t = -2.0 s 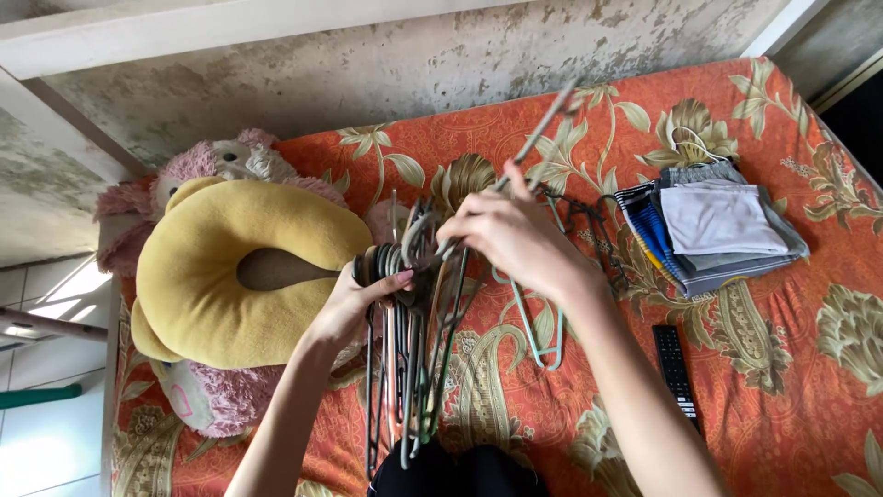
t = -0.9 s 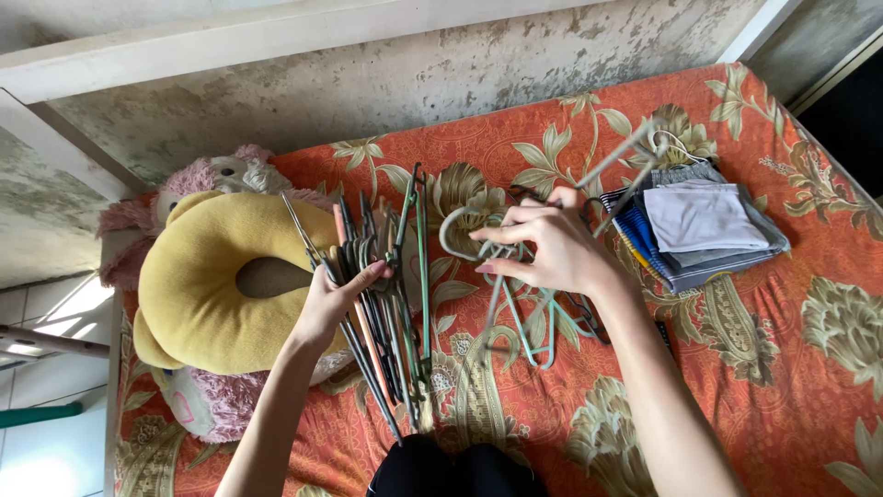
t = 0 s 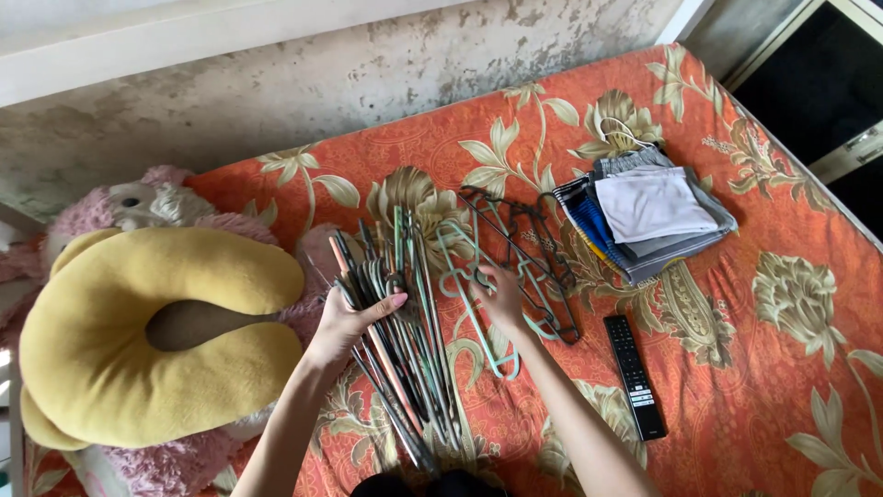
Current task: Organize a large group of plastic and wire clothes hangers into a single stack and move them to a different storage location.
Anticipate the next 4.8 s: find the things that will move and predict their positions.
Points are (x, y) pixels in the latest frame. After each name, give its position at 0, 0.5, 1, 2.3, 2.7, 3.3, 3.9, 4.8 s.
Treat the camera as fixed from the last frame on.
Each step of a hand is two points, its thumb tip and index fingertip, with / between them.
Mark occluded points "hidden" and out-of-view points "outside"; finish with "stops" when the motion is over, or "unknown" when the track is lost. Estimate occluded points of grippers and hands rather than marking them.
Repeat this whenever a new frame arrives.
bundle of assorted hangers: (393, 331) (372, 304) (374, 301) (376, 310) (372, 314) (373, 311) stops
gray plastic hanger: (435, 318) (413, 275) (408, 260) (409, 285) stops
mint green plastic hanger: (479, 301) (479, 301) (479, 301) (479, 301) (479, 301) (479, 301) (470, 292) (524, 324)
mint green plastic hanger: (521, 283) (521, 283) (521, 283) (507, 257) (535, 315) (539, 313) (533, 328) (535, 317)
black plastic hanger: (538, 273) (538, 273) (522, 267) (518, 261) (541, 312) (554, 325) stops
left hand: (399, 299)/(394, 286) (366, 278)/(362, 274) (373, 287)/(368, 280) (382, 284)/(377, 279) (382, 287)/(377, 279) (386, 290)/(380, 280) (383, 290)/(377, 278) (380, 291)/(373, 274)
right hand: (471, 281)/(479, 268) (519, 327)/(534, 304) (522, 343)/(526, 339) (526, 316)/(522, 311) (550, 343)/(570, 334) (521, 341)/(547, 324) (482, 333)/(484, 318) (559, 356)/(564, 345)

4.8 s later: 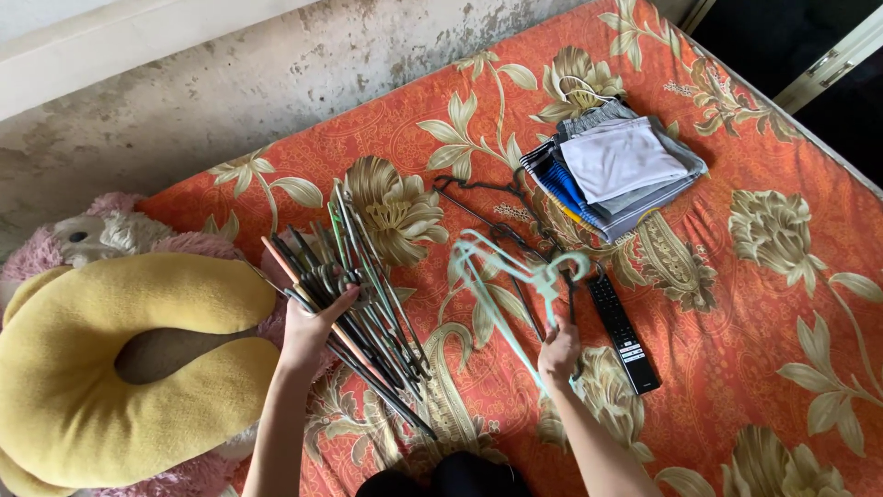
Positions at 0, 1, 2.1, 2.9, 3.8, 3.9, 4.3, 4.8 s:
bundle of assorted hangers: (352, 311) (343, 288) (318, 306) (328, 308) (269, 423) (234, 472) outside outside
gray plastic hanger: (386, 276) (377, 257) (354, 262) (371, 278) hidden hidden hidden hidden
mint green plastic hanger: (508, 304) (494, 220) (456, 268) (456, 239) (336, 362) (292, 439) outside outside
mint green plastic hanger: (524, 293) (503, 226) (474, 272) (473, 240) (376, 266) (346, 297) outside outside
black plastic hanger: (546, 301) (500, 239) (462, 266) (461, 252) (390, 276) (353, 306) outside outside
black plastic hanger: (502, 214) (502, 214) (455, 223) (456, 233) (349, 388) (291, 493) outside outside
left hand: (353, 293)/(345, 277) (332, 262)/(320, 248) (295, 279)/(289, 264) (308, 303)/(296, 281) (261, 358)/(253, 331) (228, 397)/(207, 378) outside outside
right hand: (553, 328)/(556, 316) (540, 241)/(539, 228) (487, 285)/(493, 293) (471, 275)/(493, 258) (375, 296)/(382, 281) (344, 339)/(350, 311) outside/(210, 484) outside

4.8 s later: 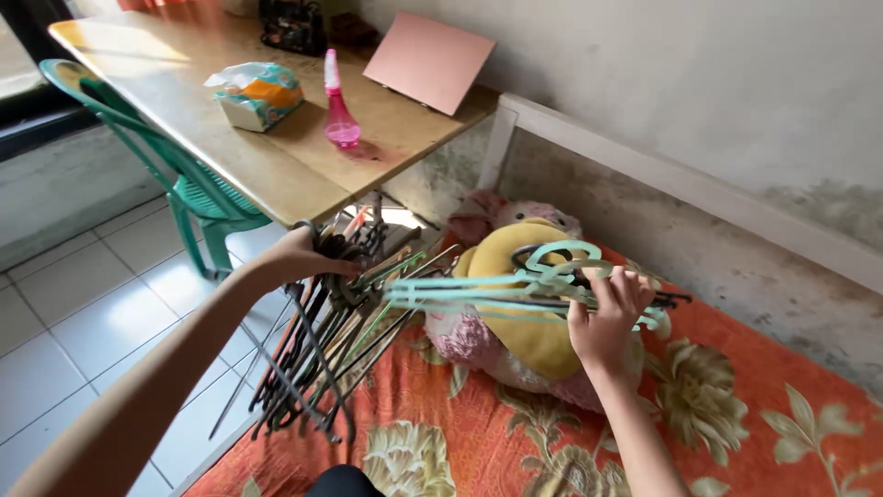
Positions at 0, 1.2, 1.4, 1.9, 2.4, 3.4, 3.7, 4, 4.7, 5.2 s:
bundle of assorted hangers: (331, 324) (43, 51) (91, 87) (156, 88) (176, 121) outside outside outside outside outside
mint green plastic hanger: (517, 290) (173, 127) (153, 94) (205, 84) (225, 100) outside outside outside outside outside
mint green plastic hanger: (524, 283) (189, 127) (173, 95) (225, 80) (254, 76) (40, 64) outside outside outside outside
black plastic hanger: (559, 290) (184, 133) (165, 97) (218, 85) (240, 92) outside hidden hidden hidden hidden
black plastic hanger: (579, 293) (183, 160) (162, 131) (209, 121) (219, 119) (0, 104) hidden hidden hidden hidden
left hand: (353, 274)/(343, 265) (101, 32)/(86, 39) (106, 15)/(90, 26) (163, 20)/(154, 43) (136, 66)/(137, 82) outside outside outside outside outside
right hand: (576, 292)/(580, 270) (197, 87)/(178, 63) (184, 81)/(165, 61) (206, 56)/(194, 42) (211, 62)/(183, 46) outside outside outside outside outside

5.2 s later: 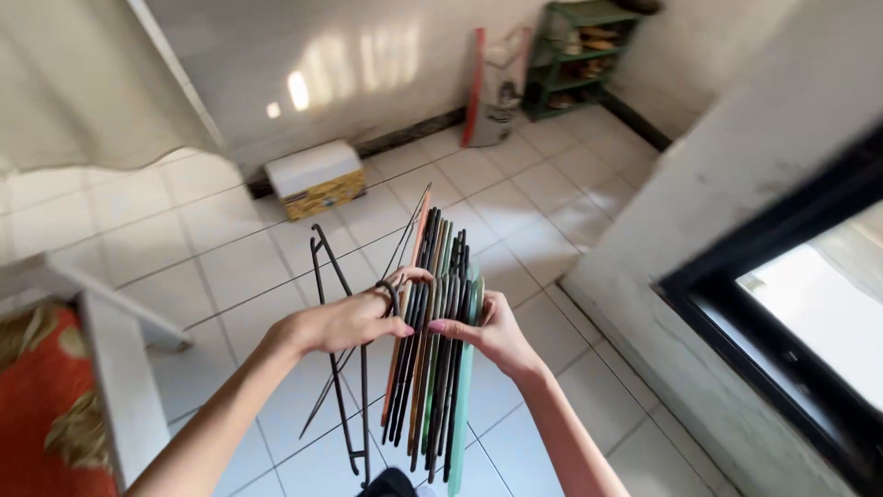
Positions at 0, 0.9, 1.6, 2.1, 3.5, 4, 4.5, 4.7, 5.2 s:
bundle of assorted hangers: (428, 338) (180, 167) (22, 82) outside outside outside outside outside hidden
mint green plastic hanger: (464, 362) (212, 153) (51, 65) outside outside outside outside outside outside
mint green plastic hanger: (469, 363) (215, 150) (53, 63) outside outside outside outside outside outside
left hand: (407, 333)/(431, 282) (152, 158)/(149, 166) (11, 72)/outside outside outside outside outside outside unknown
right hand: (436, 327)/(436, 312) (159, 141)/(156, 136) (3, 68)/(6, 74) outside outside outside outside outside unknown

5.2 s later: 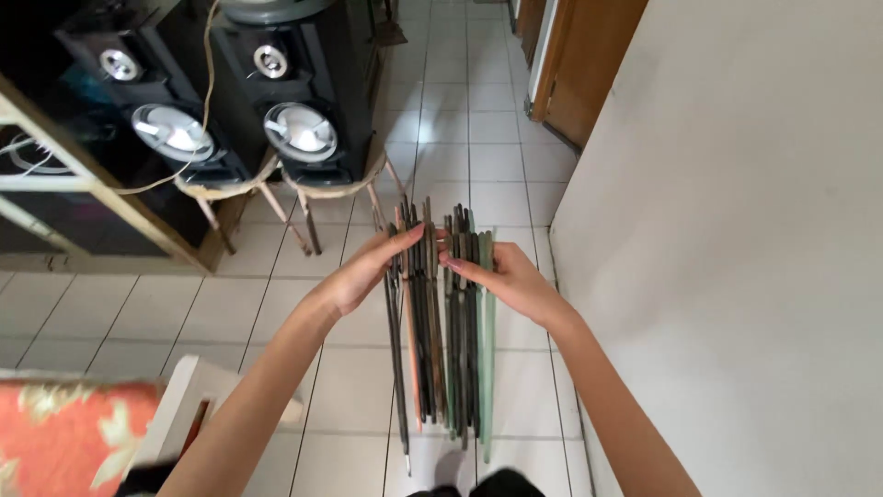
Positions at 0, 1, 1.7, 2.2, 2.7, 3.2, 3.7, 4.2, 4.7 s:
bundle of assorted hangers: (441, 318) (489, 60) outside outside outside outside outside outside outside
mint green plastic hanger: (484, 338) (515, 66) outside outside outside outside outside outside outside
mint green plastic hanger: (490, 338) (518, 66) outside outside outside outside outside outside outside
left hand: (417, 227)/(443, 233) outside/(478, 17) outside outside outside outside outside outside outside
right hand: (452, 262)/(442, 259) (488, 27)/(480, 28) outside outside outside outside outside outside outside

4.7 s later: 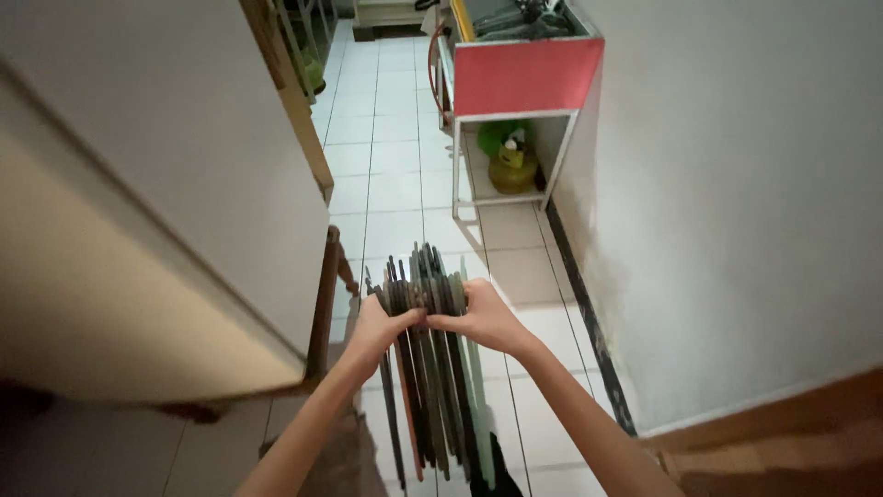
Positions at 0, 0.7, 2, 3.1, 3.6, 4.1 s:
bundle of assorted hangers: (430, 362) (425, 160) (402, 6) outside outside outside
mint green plastic hanger: (475, 373) (457, 162) (418, 9) outside outside (476, 1)
mint green plastic hanger: (480, 373) (460, 162) (421, 10) outside outside (476, 1)
left hand: (420, 313)/(419, 307) (418, 138)/(420, 143) outside/(411, 0) outside outside outside
right hand: (428, 323)/(427, 312) (425, 129)/(424, 133) outside outside outside outside/(497, 1)

